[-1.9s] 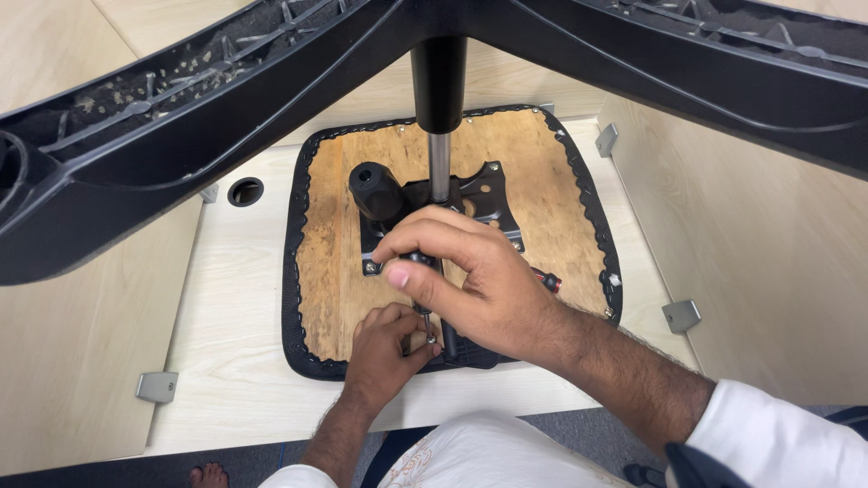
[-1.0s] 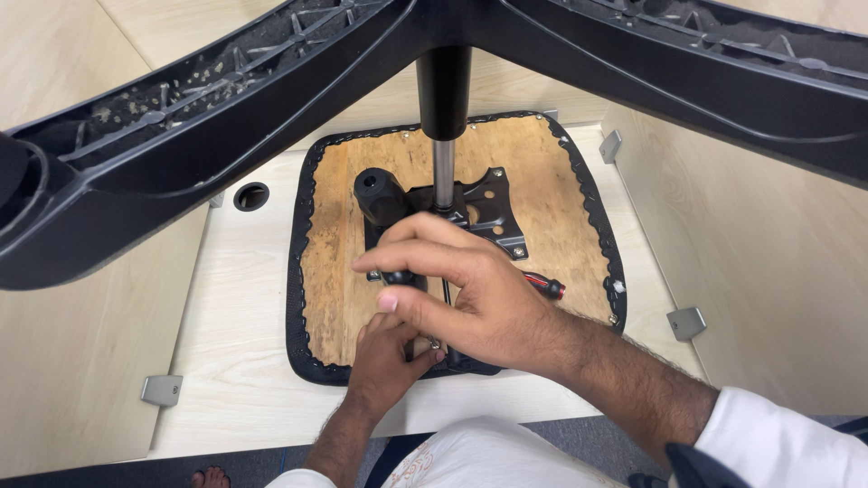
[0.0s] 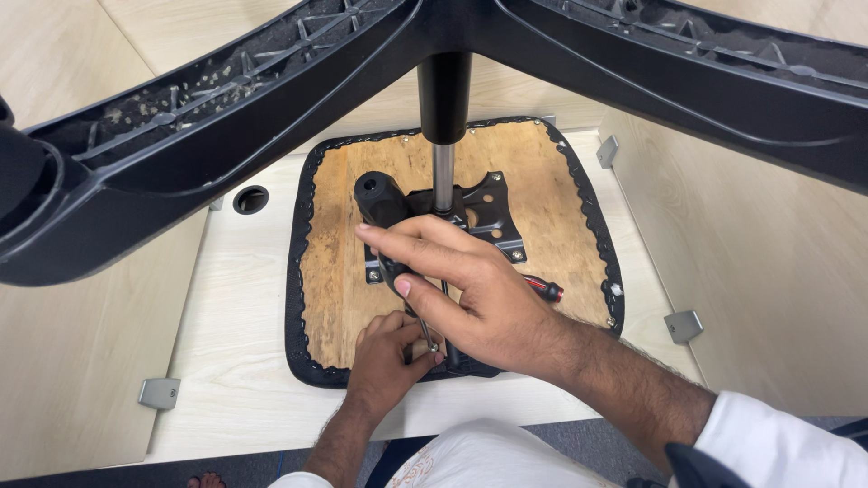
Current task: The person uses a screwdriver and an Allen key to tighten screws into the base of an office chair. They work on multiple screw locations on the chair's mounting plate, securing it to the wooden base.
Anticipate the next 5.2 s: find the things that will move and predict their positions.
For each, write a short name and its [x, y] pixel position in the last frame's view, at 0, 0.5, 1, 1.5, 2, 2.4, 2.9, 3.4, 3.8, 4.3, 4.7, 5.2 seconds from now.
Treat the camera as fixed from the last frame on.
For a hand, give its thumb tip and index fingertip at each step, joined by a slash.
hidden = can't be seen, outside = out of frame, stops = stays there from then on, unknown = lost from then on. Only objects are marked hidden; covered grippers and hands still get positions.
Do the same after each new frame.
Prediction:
right hand: [401, 287]/[364, 237] [402, 289]/[370, 246] [400, 291]/[371, 256] [402, 292]/[373, 249] [401, 288]/[370, 253] [407, 288]/[367, 247] [399, 292]/[367, 256] [399, 290]/[367, 248] [415, 285]/[371, 250] [424, 283]/[379, 244] [403, 288]/[372, 250] [399, 293]/[372, 255]

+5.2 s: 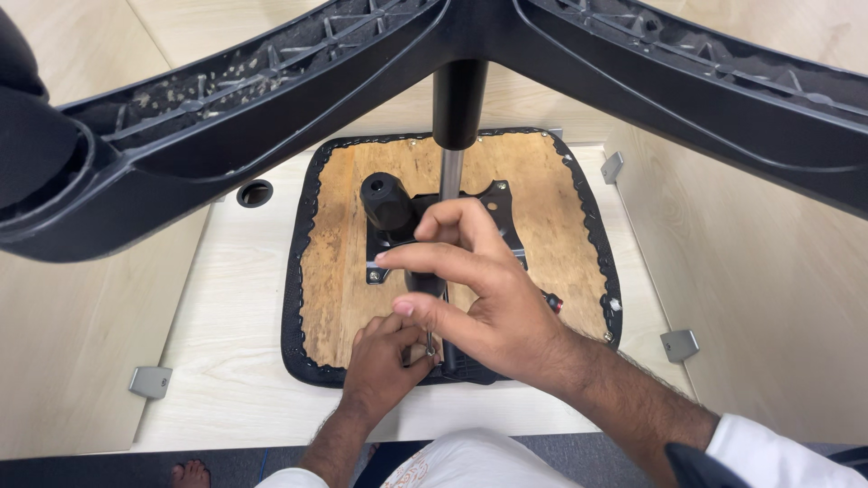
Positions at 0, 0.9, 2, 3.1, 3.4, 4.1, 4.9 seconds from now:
right hand: [408, 295]/[383, 255] [416, 289]/[385, 247] [410, 304]/[384, 272] [413, 302]/[383, 252] [412, 300]/[386, 248] [398, 315]/[381, 277] [406, 310]/[379, 264]

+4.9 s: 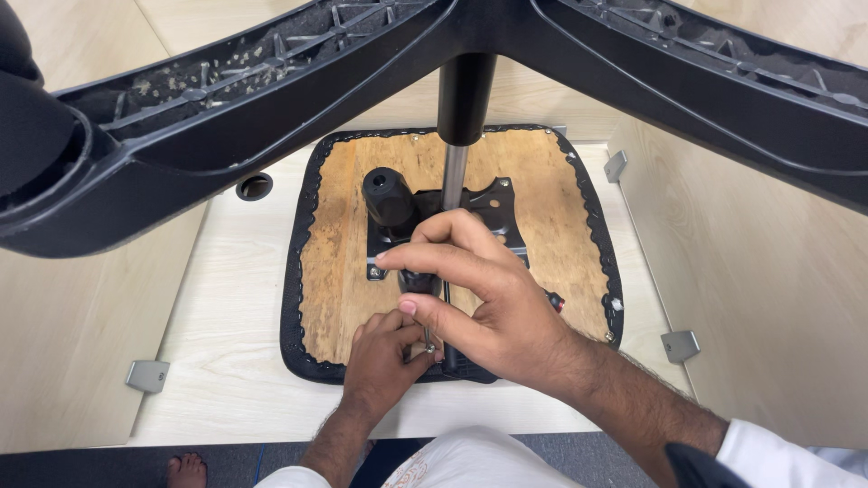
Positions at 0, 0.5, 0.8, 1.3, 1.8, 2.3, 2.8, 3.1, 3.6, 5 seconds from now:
right hand: [409, 306]/[382, 259] [404, 308]/[380, 261] [407, 295]/[382, 257] [407, 296]/[381, 257] [407, 300]/[381, 260] [414, 291]/[380, 254] [411, 292]/[377, 249] [413, 296]/[381, 244] [413, 295]/[385, 242] [429, 291]/[391, 244]

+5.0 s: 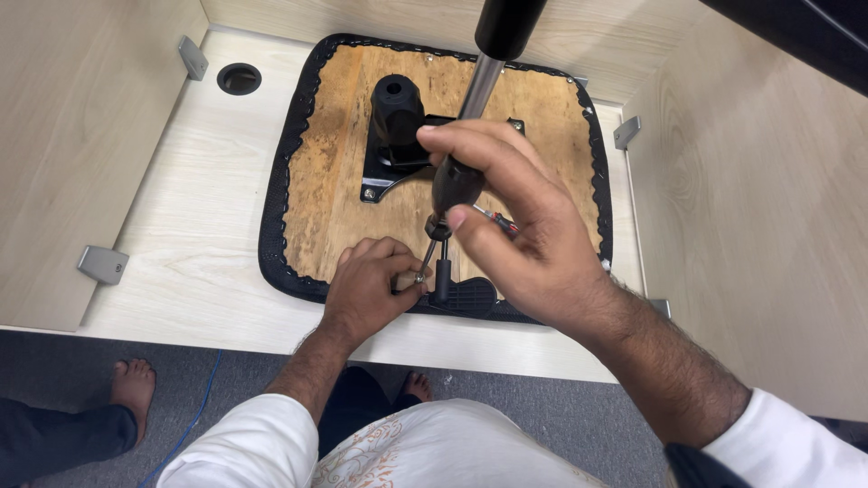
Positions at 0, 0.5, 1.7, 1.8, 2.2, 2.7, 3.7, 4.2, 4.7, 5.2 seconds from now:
black-handled screwdriver: [450, 198] [459, 191] [466, 187] [461, 191] [462, 192] [461, 189] [450, 191] [447, 187] [439, 199] [548, 147]
silver screw: [419, 278] [413, 278] [446, 273] [442, 275] [431, 277] [430, 279] [456, 265] [452, 262] [447, 265] [402, 230]
left hand: [426, 292]/[421, 276] [428, 289]/[415, 280] [425, 287]/[417, 275] [423, 288]/[416, 275] [424, 289]/[416, 278] [427, 290]/[416, 282] [426, 288]/[415, 278] [430, 290]/[418, 271] [432, 287]/[404, 279] [416, 241]/[408, 233]
right hand: [461, 203]/[433, 138] [470, 196]/[447, 117] [473, 174]/[453, 106] [462, 185]/[439, 125] [480, 181]/[455, 116] [468, 191]/[456, 112] [441, 203]/[423, 119] [444, 192]/[418, 125] [427, 207]/[412, 160] [538, 144]/[587, 75]

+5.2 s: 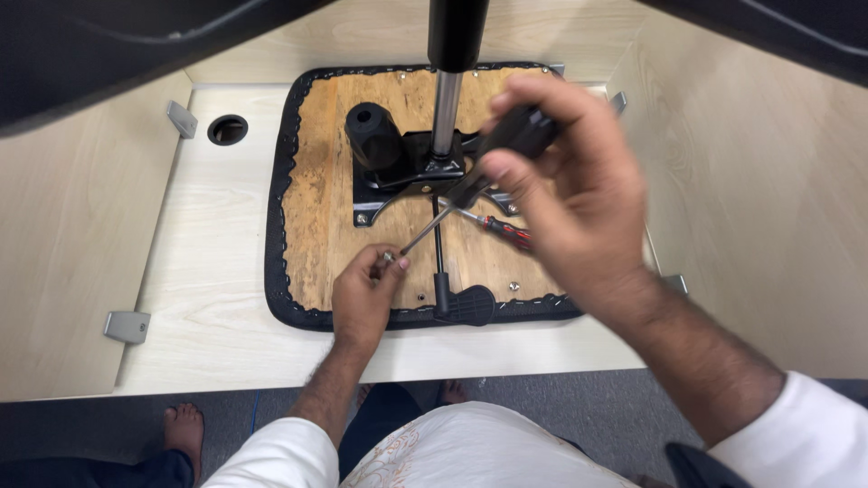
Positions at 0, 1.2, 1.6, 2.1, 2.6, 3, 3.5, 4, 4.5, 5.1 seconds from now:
black-handled screwdriver: [491, 165] [577, 216] [565, 221] [567, 223] [563, 237] [568, 237] [573, 230] [563, 231] [571, 236] [578, 230]
silver screw: [385, 259] [408, 255] stops
left hand: [411, 262]/[402, 256] [483, 265]/[487, 245] [426, 263]/[428, 252] [430, 264]/[423, 247] [430, 263]/[427, 254] [430, 264]/[427, 257] [504, 268]/[511, 247] [496, 299]/[504, 291] [513, 283]/[507, 269] [504, 302]/[514, 290]
right hand: [482, 163]/[510, 94] [586, 204]/[597, 156] [555, 223]/[555, 173] [557, 222]/[571, 177] [548, 238]/[561, 190] [581, 235]/[578, 197] [568, 232]/[560, 187] [553, 223]/[539, 191] [565, 229]/[544, 185] [571, 222]/[558, 181]

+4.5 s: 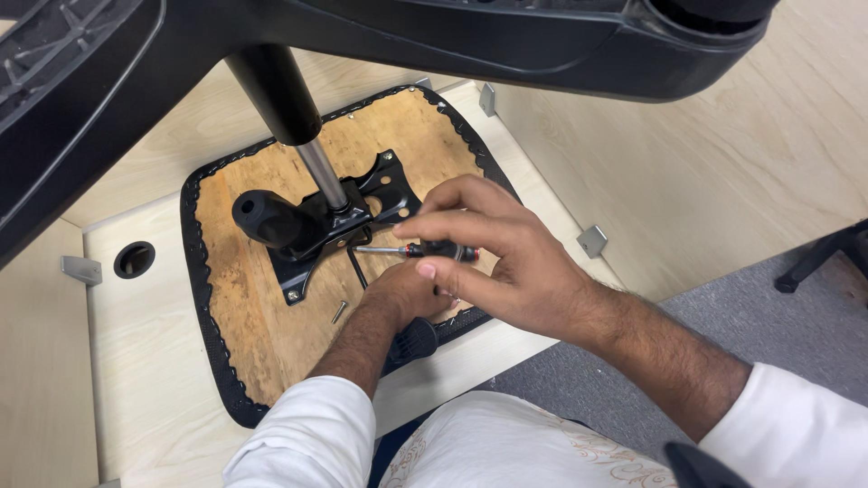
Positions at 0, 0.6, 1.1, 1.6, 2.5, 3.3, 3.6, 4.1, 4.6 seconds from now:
black-handled screwdriver: [439, 262] [448, 251] [434, 252] [432, 251] [434, 251] [439, 241] [437, 239] [452, 246] [447, 248]
left hand: [452, 297]/[443, 285] [449, 318]/[456, 302] [441, 300]/[456, 303] [440, 309]/[454, 306] [445, 320]/[459, 306] [448, 324]/[459, 311] [448, 322]/[457, 307] [457, 324]/[465, 308] [458, 327]/[467, 309]
right hand: [431, 256]/[395, 224] [440, 246]/[413, 213] [422, 252]/[392, 218] [417, 250]/[398, 223] [418, 235]/[392, 211] [426, 234]/[404, 205] [428, 238]/[405, 209] [444, 238]/[407, 213] [439, 239]/[407, 213]

